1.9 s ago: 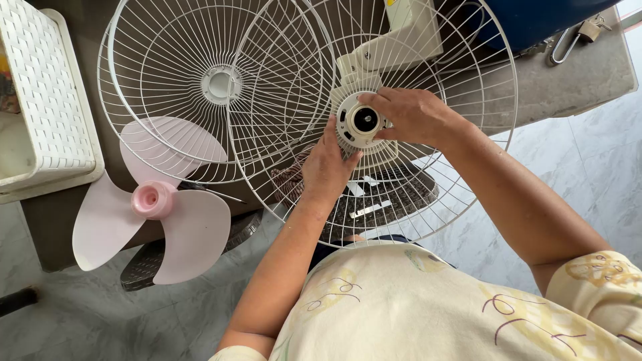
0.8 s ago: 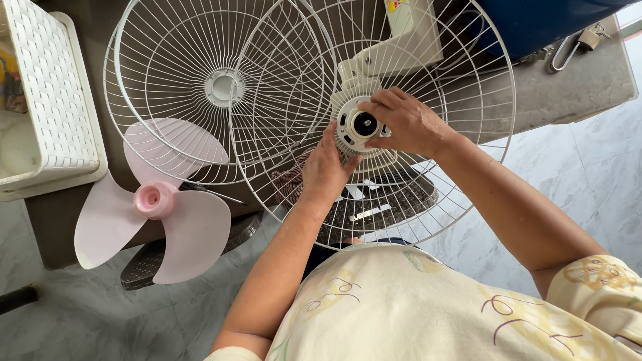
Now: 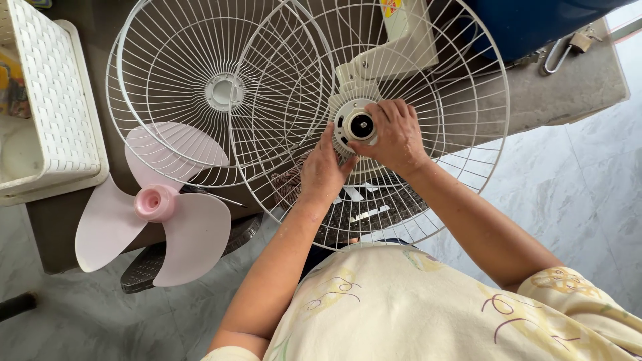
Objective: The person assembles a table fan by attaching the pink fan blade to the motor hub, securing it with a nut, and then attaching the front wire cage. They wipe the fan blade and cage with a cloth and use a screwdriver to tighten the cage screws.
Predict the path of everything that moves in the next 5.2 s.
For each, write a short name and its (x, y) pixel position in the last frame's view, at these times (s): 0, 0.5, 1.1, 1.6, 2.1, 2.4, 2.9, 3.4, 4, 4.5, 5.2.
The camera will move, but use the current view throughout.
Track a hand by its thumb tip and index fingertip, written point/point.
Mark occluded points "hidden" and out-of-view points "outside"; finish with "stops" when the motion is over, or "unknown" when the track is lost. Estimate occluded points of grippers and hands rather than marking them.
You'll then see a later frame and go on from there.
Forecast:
pink three-blade fan propeller: (155, 203) (155, 203) (155, 203) (155, 203) (162, 244) (124, 269) (103, 257) (91, 231) (288, 99) (394, 78) (431, 24)
striped cloth: (287, 187) (287, 187) (287, 187) (325, 171) (281, 217) (283, 206) (262, 213) (240, 200) (211, 183) stops
left hand: (358, 161)/(328, 121) (317, 140)/(317, 131) (169, 268)/(150, 256) (201, 233)/(209, 233) (216, 257)/(221, 255) (189, 282)/(191, 277) (174, 272)/(174, 273) (164, 255)/(162, 253) (269, 237)/(275, 204) (314, 153)/(319, 139) (305, 130)/(305, 110)
right hand: (353, 146)/(370, 107) (389, 136)/(383, 111) (282, 260)/(256, 249) (318, 203)/(308, 177) (278, 248)/(267, 236) (280, 236)/(265, 229) (254, 212)/(257, 200) (221, 227)/(197, 197) (272, 140)/(286, 98) (365, 109)/(352, 82) (420, 75)/(425, 7)

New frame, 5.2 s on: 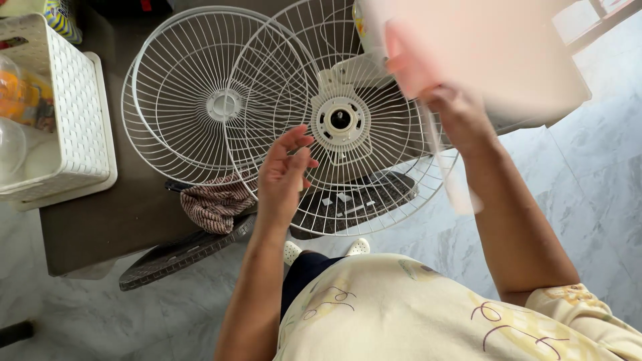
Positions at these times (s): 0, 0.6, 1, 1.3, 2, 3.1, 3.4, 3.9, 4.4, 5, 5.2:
pink three-blade fan propeller: (413, 62) (354, 109) (324, 124) (324, 124) (341, 130) (334, 130) (322, 119) (239, 95) (247, 117) (246, 98) (255, 101)
left hand: (303, 156)/(303, 138) (324, 202)/(325, 183) (339, 187)/(339, 176) (287, 135)/(287, 122) (310, 110)/(309, 106) (306, 136)/(279, 91) (332, 144)/(302, 91) (264, 99)/(244, 77) (275, 95)/(261, 76) (249, 84)/(236, 67) (257, 90)/(242, 71)
right hand: (407, 106)/(410, 45) (362, 137)/(370, 87) (449, 104)/(460, 106) (456, 118)/(459, 116) (403, 146)/(412, 131) (419, 144)/(425, 133) (402, 153)/(392, 144) (346, 140)/(327, 120) (289, 161)/(272, 107) (348, 123)/(346, 108) (341, 119)/(341, 112)

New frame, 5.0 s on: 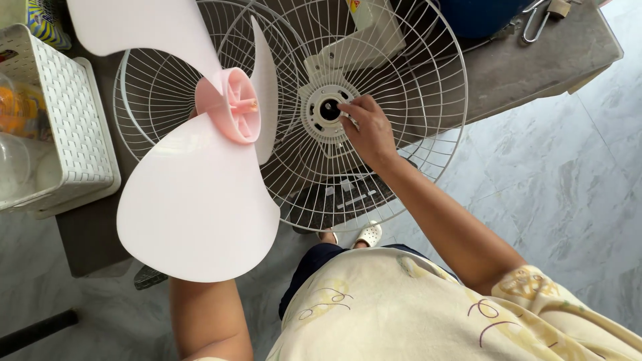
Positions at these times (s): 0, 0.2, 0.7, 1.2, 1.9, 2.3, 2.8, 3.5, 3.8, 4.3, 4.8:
pink three-blade fan propeller: (231, 105) (241, 108) (296, 104) (320, 92) (320, 45) (303, 40) (354, 84) (328, 115) (303, 116) (281, 105) (287, 100)
left hand: (231, 92)/(218, 72) (239, 97)/(225, 75) (307, 133)/(271, 80) (334, 118)/(294, 73) (327, 26)/(317, 49) (299, 55)/(296, 35) (370, 112)/(334, 53) (335, 145)/(312, 91) (307, 146)/(283, 92) (282, 128)/(258, 77) (297, 123)/(271, 76)
right hand: (342, 119)/(339, 103) (335, 115)/(335, 107) (336, 124)/(328, 113) (407, 77)/(377, 74) unknown

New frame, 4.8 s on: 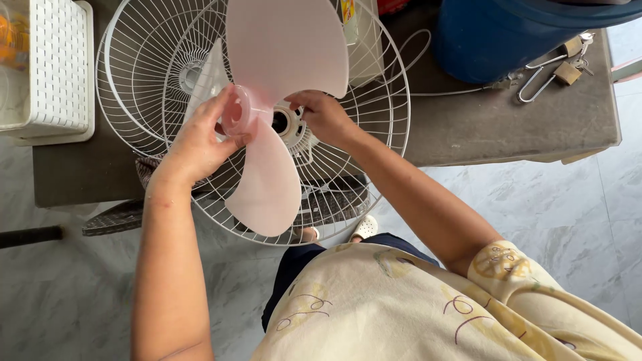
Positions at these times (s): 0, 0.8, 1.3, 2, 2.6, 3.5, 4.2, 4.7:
pink three-blade fan propeller: (244, 111) (235, 130) (239, 129) (280, 151) (285, 155) (293, 153) (300, 147) (304, 142)
left hand: (253, 137)/(233, 83) (258, 145)/(218, 107) (264, 152)/(224, 109) (304, 174)/(277, 125) (313, 181)/(281, 128) (320, 180)/(289, 132) (311, 174)/(291, 128) (310, 165)/(298, 115)
right hand: (306, 119)/(283, 105) (258, 154)/(208, 104) (272, 146)/(227, 101) (307, 177)/(282, 128) (316, 183)/(286, 128) (329, 178)/(294, 126) (313, 179)/(302, 121) (311, 169)/(309, 114)

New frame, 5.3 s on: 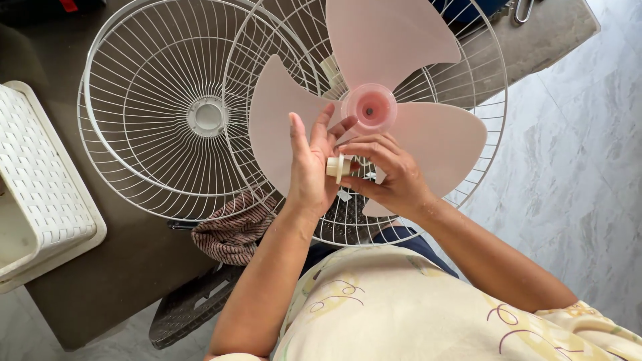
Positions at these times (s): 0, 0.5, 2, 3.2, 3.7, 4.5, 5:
small cream blade cap nut: (338, 166) (347, 207) hidden (371, 103) stops
left hand: (285, 120)/(332, 103) (292, 136)/(331, 110) (228, 213)/(218, 198) (282, 176)/(259, 151) (284, 176)/(260, 151) (283, 176)/(259, 150) (286, 174)/(251, 143)
right hand: (349, 180)/(348, 151) (364, 168)/(353, 144) (348, 210)/(326, 195) (383, 107)/(373, 93) (379, 110)/(371, 101) (385, 94)/(383, 88) (373, 111)/(371, 92)

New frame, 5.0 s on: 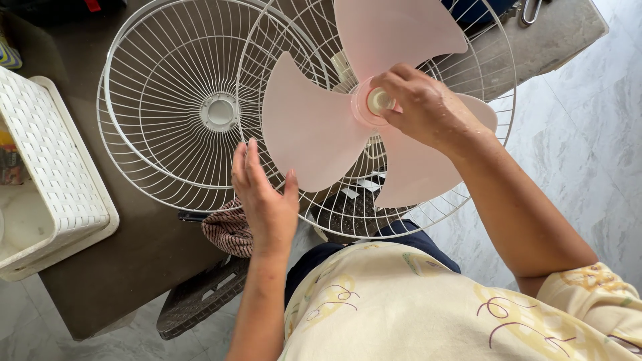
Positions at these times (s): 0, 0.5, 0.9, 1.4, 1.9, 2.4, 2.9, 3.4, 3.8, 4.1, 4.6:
pink three-blade fan propeller: (375, 102) (375, 102) (384, 102) (390, 96) (397, 95) (390, 100) (386, 101) (381, 100) stops
small cream blade cap nut: (380, 100) (384, 99) (387, 100) (392, 95) (397, 99) (392, 100) (388, 100) (386, 101) (386, 98) (385, 96) (384, 93)
left hand: (294, 171)/(259, 140) (374, 111)/(384, 87) (371, 111)/(370, 97) (442, 179)/(462, 200) (392, 109)/(403, 87) (400, 102)/(399, 84) (373, 110)/(383, 79) (376, 112)/(380, 74) (372, 112)/(376, 71) (373, 113)/(376, 73) (371, 115)/(372, 69)
right hand: (383, 110)/(381, 91) (387, 109)/(391, 92) (384, 117)/(390, 86) (505, 117)/(513, 86) (398, 120)/(409, 85) (400, 124)/(412, 94) (400, 108)/(406, 91) (391, 108)/(386, 98) (391, 108)/(378, 95) (390, 105)/(383, 94) (387, 97)/(392, 88)

